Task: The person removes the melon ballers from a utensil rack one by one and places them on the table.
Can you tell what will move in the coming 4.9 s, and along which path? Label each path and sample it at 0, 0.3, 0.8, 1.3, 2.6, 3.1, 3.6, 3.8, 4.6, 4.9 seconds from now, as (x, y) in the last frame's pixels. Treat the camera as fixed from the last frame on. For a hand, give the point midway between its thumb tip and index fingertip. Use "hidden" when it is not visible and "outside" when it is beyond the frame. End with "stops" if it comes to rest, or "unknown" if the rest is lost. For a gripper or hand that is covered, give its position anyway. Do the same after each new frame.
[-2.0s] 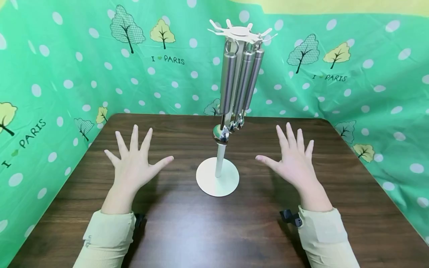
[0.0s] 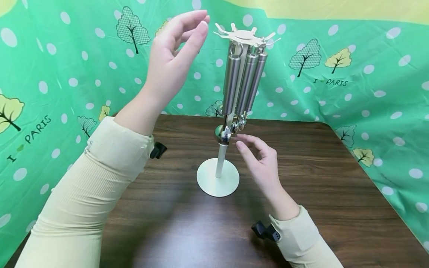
large steel melon baller: (229, 93) (229, 93) (228, 93) (226, 95) (284, 103) (271, 123) (262, 144) (259, 150) (257, 155) (256, 157)
left hand: (211, 21) (224, 19) (233, 18) (232, 27) stops
right hand: (245, 140) (240, 137) (230, 134) (220, 134) (272, 134) (272, 141) (266, 156) (264, 160) (260, 166) (263, 168)

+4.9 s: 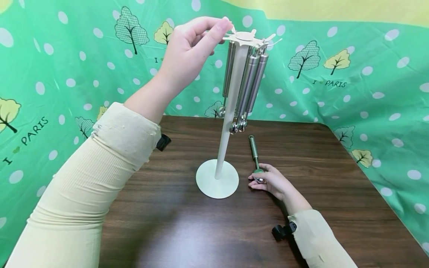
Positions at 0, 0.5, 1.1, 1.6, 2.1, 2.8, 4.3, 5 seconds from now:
left hand: (235, 27) (234, 27) (235, 27) (235, 28) (236, 27) (236, 27) (248, 34) (246, 33)
right hand: (263, 170) (264, 170) (263, 173) (262, 173) (262, 175) (262, 173) (250, 96) (242, 102)

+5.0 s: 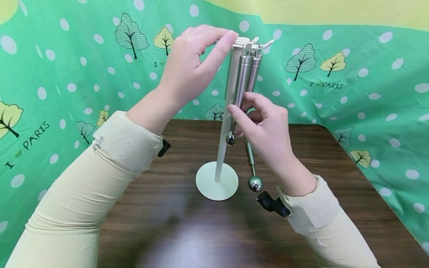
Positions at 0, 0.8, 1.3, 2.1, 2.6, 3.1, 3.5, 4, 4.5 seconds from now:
smallest steel melon baller: (239, 96) (272, 99) (280, 119) (279, 140) (277, 151) (271, 159) (265, 163) stops
right hand: (239, 104) (271, 107) (282, 121) (283, 139) (282, 149) (276, 156) (271, 162) stops

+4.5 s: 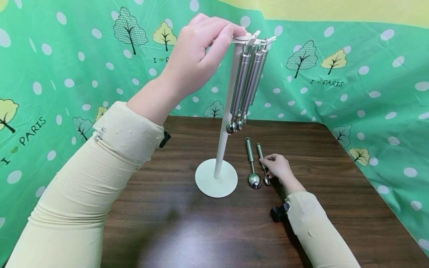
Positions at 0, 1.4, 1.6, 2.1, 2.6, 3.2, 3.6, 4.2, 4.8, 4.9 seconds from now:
small steel melon baller: (239, 89) (239, 89) (239, 89) (239, 89) (239, 88) (240, 88) (246, 90) (262, 109) (275, 127) (277, 129)
left hand: (244, 32) (247, 32) (244, 31) (240, 32) (240, 30) (237, 28) (234, 26) (248, 29) (252, 36) (251, 36)
right hand: (269, 161) (266, 134) (263, 131) (256, 112) (243, 99) (241, 97) (246, 103) (262, 119) (279, 131) (281, 132)

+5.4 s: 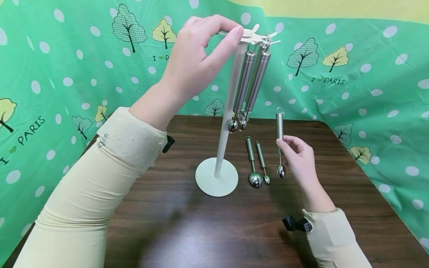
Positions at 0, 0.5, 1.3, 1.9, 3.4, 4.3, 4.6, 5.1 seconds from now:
small steel melon baller: (280, 142) (280, 150) (272, 163) (272, 164) (278, 172) stops
medium steel melon baller: (242, 89) (242, 89) (242, 89) (242, 89) (242, 89) (242, 91) (240, 92) (249, 95)
right hand: (285, 141) (286, 147) (278, 161) (279, 161) (276, 118) (250, 106) (242, 106) (248, 112)

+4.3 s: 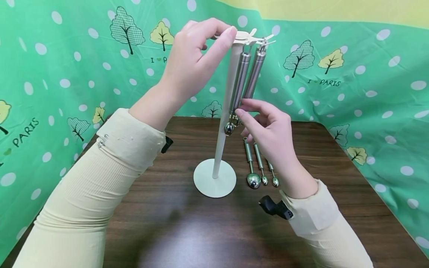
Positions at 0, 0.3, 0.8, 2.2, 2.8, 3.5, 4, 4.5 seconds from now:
medium steel melon baller: (238, 91) (236, 91) (244, 94) (290, 124) (292, 139) (289, 152) (283, 158) (281, 162)
right hand: (246, 106) (238, 106) (244, 111) (291, 133) (296, 142) (295, 153) (289, 159) (288, 162)

